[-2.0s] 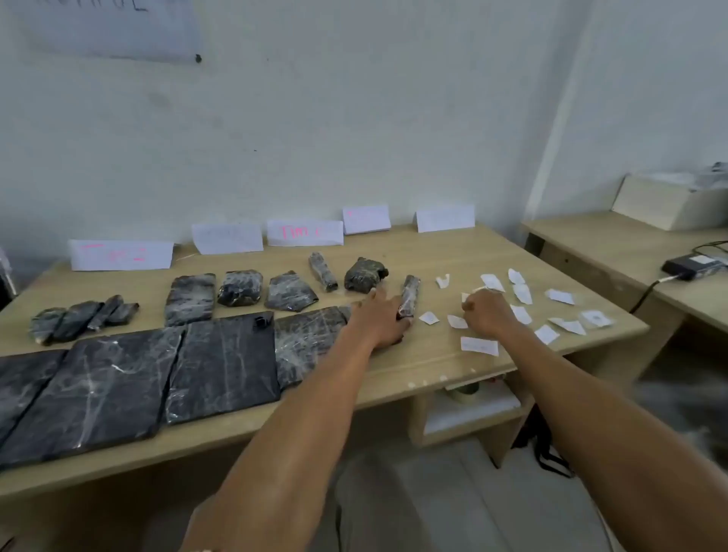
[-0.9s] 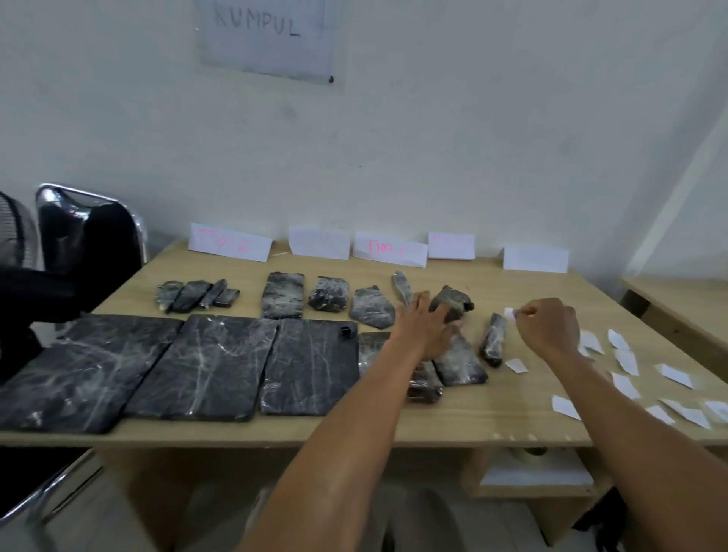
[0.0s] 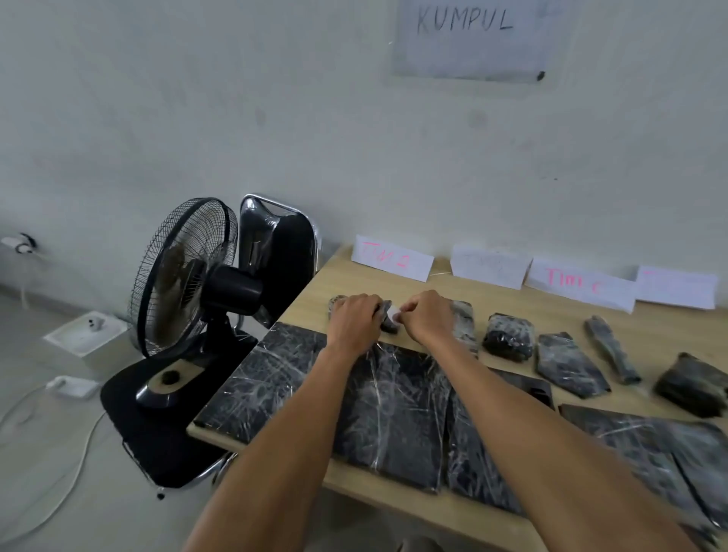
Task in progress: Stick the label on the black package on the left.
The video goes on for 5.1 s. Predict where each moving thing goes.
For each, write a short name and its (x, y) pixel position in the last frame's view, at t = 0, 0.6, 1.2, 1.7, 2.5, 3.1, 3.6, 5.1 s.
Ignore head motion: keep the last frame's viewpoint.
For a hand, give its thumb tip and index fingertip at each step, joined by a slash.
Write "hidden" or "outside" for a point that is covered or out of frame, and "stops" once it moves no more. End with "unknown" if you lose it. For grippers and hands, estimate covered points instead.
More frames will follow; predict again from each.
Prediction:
left hand: (384, 303)/(377, 316) (383, 315)/(383, 320) (384, 308)/(386, 307) (388, 310)/(387, 316) (424, 314)/(423, 300) outside outside outside
right hand: (393, 316)/(399, 319) (396, 312)/(397, 319) (400, 314)/(393, 315) (393, 320)/(396, 318) (442, 312)/(442, 303) outside outside outside

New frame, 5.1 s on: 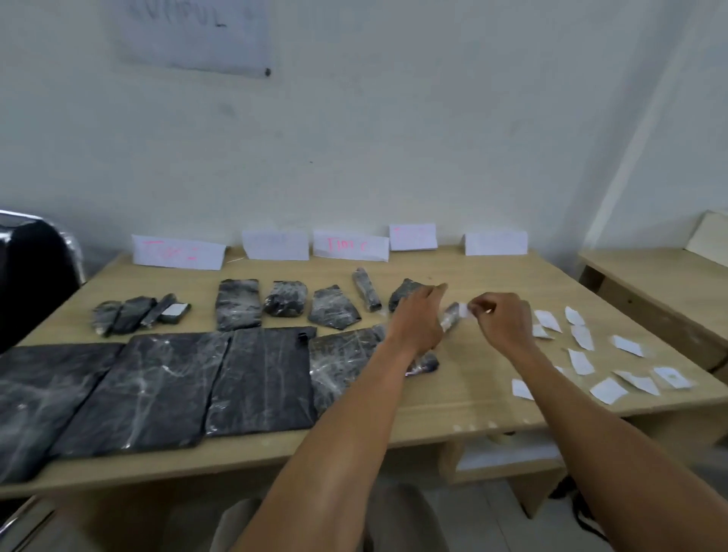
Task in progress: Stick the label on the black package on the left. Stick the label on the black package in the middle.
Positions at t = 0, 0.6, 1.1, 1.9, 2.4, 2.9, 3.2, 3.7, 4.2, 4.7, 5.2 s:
white paper label: (464, 310) (162, 306) (142, 303) (140, 299) (138, 305) (134, 307) (135, 307) (137, 309) stops
left hand: (429, 315)/(440, 281) (143, 301)/(142, 289) (120, 303)/(123, 306) (130, 304)/(130, 306) (124, 308)/(127, 310) (136, 308)/(125, 311) (134, 309)/(126, 310) (130, 302)/(120, 309) (338, 273)/(337, 271) (485, 339)/(489, 326) (511, 354)/(515, 348)
right hand: (473, 309)/(468, 310) (165, 296)/(171, 299) (147, 297)/(164, 287) (148, 301)/(131, 296) (158, 300)/(137, 301) (152, 303)/(132, 307) (154, 303)/(135, 296) (166, 297)/(158, 281) (346, 278)/(341, 274) (541, 340)/(530, 345) (564, 359)/(554, 364)

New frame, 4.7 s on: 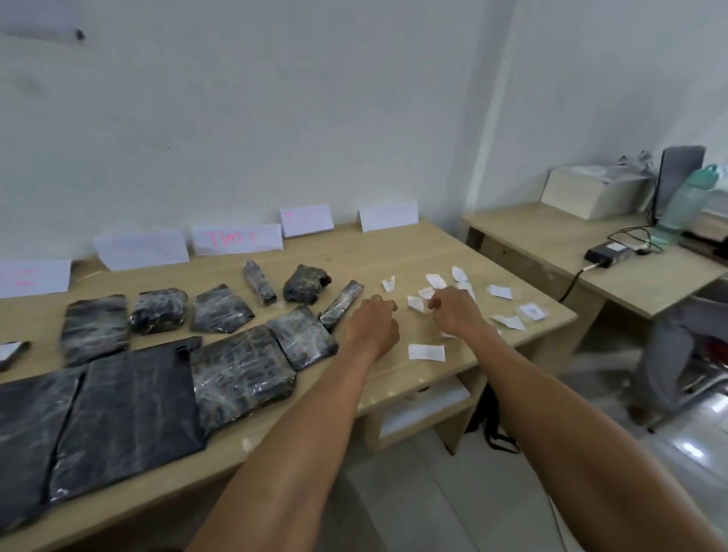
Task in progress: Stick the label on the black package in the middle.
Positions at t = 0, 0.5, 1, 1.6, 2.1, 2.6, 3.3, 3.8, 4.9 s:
long white paper label: (427, 353) (427, 353) (427, 353) (427, 353) (427, 353) (429, 356) (218, 289) outside outside
left hand: (390, 316)/(393, 303) (415, 326)/(419, 320) (415, 326)/(419, 320) (411, 326)/(417, 317) (412, 328)/(416, 322) (408, 326)/(415, 324) (186, 292)/(192, 267) outside outside
right hand: (439, 308)/(431, 314) (460, 321)/(453, 327) (457, 325)/(453, 325) (454, 326)/(450, 324) (441, 339)/(435, 341) (437, 355)/(435, 353) (224, 286)/(223, 284) outside outside

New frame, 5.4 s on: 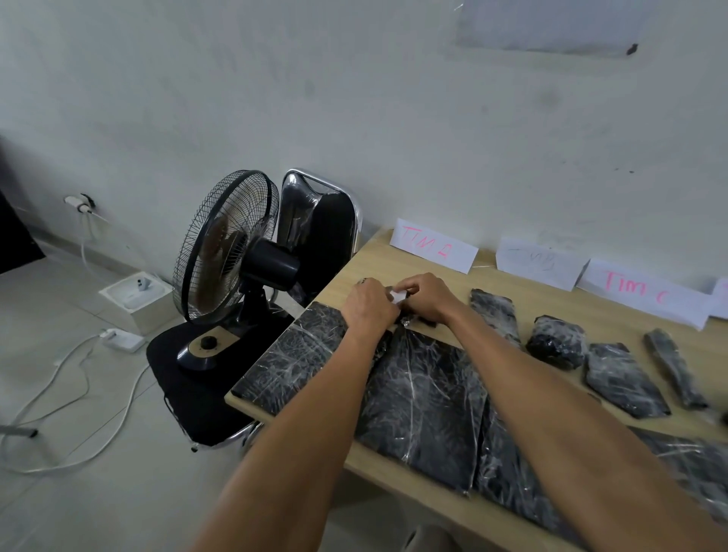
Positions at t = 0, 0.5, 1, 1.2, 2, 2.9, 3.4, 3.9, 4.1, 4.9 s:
white paper label: outside outside outside outside outside outside outside (400, 289) (369, 284) (368, 284)
left hand: (395, 303)/(390, 298) (387, 307)/(385, 302) (413, 288)/(415, 282) (514, 303)/(516, 300) outside outside outside (388, 295)/(388, 309) (357, 285)/(356, 298) (361, 287)/(351, 287)
right hand: (404, 306)/(394, 292) (410, 293)/(404, 292) (433, 288)/(430, 287) (527, 302)/(522, 302) outside outside outside (411, 282)/(410, 262) (382, 275)/(383, 256) (379, 280)/(388, 264)

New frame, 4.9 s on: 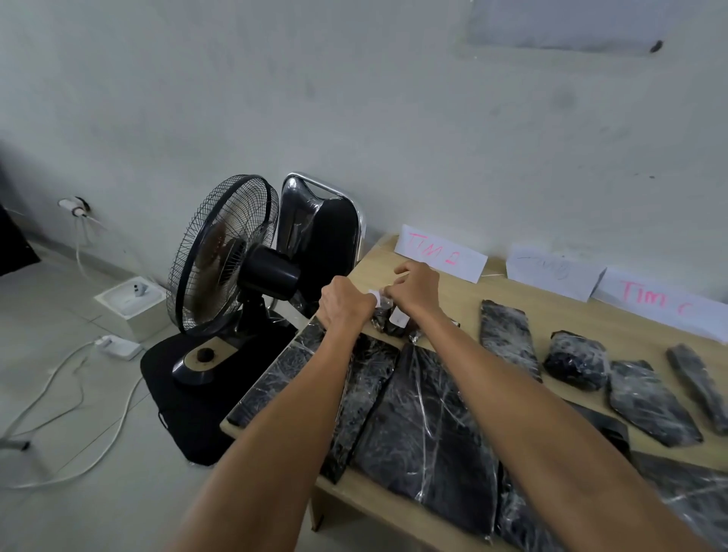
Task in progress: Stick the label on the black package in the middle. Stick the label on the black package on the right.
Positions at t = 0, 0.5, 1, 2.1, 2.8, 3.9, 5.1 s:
left hand: (367, 300)/(356, 301) (366, 302)/(364, 302) (370, 305)/(359, 304) (347, 306)/(360, 298) (361, 302)/(362, 306) (680, 381)/(680, 365) outside
right hand: (386, 292)/(395, 275) (384, 293)/(393, 289) (377, 296)/(376, 297) (376, 300)/(381, 309) (373, 300)/(366, 300) (700, 385)/(697, 376) outside

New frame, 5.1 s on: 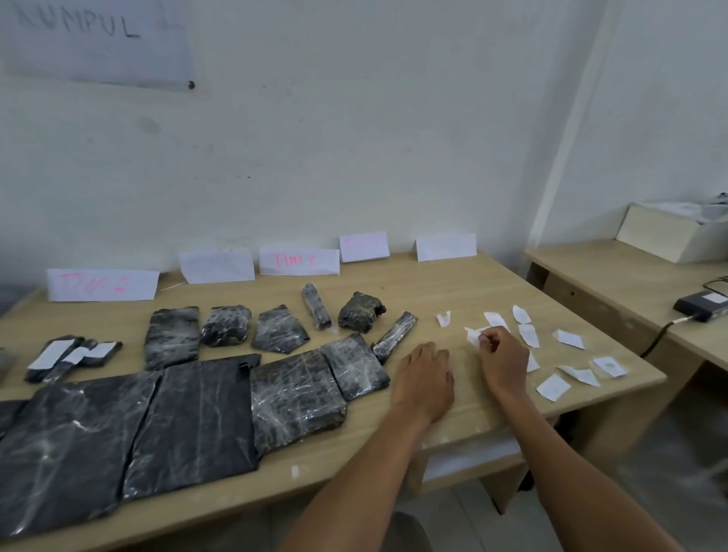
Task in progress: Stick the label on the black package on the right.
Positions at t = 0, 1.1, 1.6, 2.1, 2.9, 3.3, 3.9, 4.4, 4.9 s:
white paper label: (474, 336) (346, 353) (350, 357) (351, 358) (353, 361) (354, 358) (354, 358) (354, 358) hidden
curled white paper label: (444, 320) (444, 320) (444, 320) (444, 320) (444, 320) (444, 320) (444, 316) (429, 307) (395, 326)
left hand: (447, 365)/(444, 352) (339, 360)/(336, 358) (347, 356)/(345, 348) (347, 366)/(343, 347) (350, 370)/(342, 350) (350, 368)/(349, 340) (439, 334)/(441, 313) (429, 303)/(427, 301) (382, 325)/(389, 321)
right hand: (486, 338)/(483, 338) (352, 354)/(349, 345) (348, 359)/(352, 350) (355, 362)/(348, 345) (363, 360)/(355, 341) (376, 345)/(372, 325) (447, 309)/(454, 305) (433, 302)/(445, 296) (397, 312)/(412, 309)

